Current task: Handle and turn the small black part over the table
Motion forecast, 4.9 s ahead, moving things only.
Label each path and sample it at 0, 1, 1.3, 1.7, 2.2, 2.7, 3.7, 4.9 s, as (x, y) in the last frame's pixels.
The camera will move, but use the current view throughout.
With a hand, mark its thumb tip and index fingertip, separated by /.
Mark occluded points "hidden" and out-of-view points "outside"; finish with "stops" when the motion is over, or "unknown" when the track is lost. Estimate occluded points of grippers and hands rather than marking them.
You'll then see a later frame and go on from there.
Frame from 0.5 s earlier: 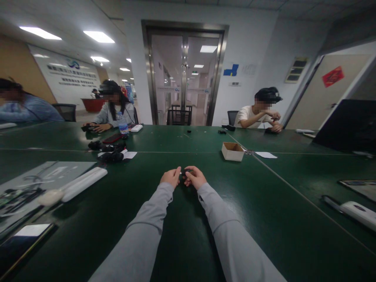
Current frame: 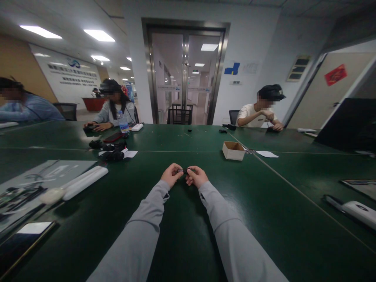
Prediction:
left hand: (184, 173)/(181, 170) (179, 165)/(177, 178) (180, 166)/(178, 177) (183, 168)/(182, 168) (183, 170)/(182, 165) (183, 172)/(181, 164) (183, 172)/(182, 165) (182, 168)/(184, 168)

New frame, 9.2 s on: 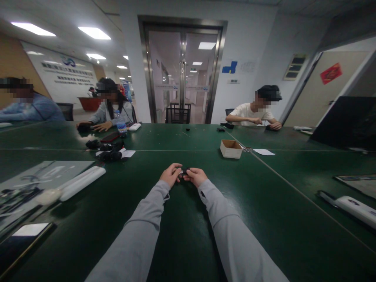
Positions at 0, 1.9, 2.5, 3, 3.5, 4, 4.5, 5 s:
small black part with silver end: (184, 173) hidden (259, 204) (187, 175) (185, 170) stops

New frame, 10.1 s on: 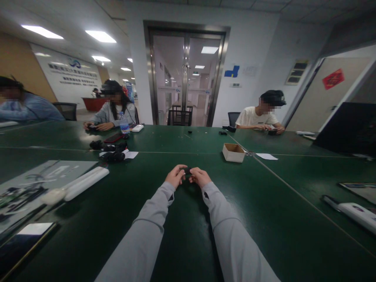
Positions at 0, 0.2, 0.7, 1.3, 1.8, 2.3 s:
left hand: (185, 170)/(186, 168) (185, 170)/(186, 167) (184, 171)/(186, 168) (183, 169)/(186, 169) (183, 169)/(182, 170) (184, 169)/(183, 176)

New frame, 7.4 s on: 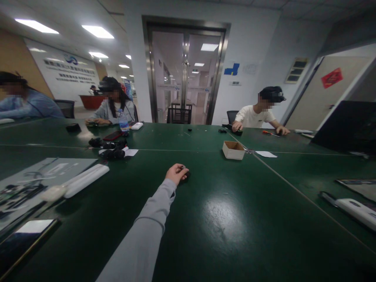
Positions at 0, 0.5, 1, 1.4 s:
left hand: (189, 169)/(184, 168) (183, 162)/(182, 163) (185, 168)/(183, 165) (182, 165)/(181, 169)

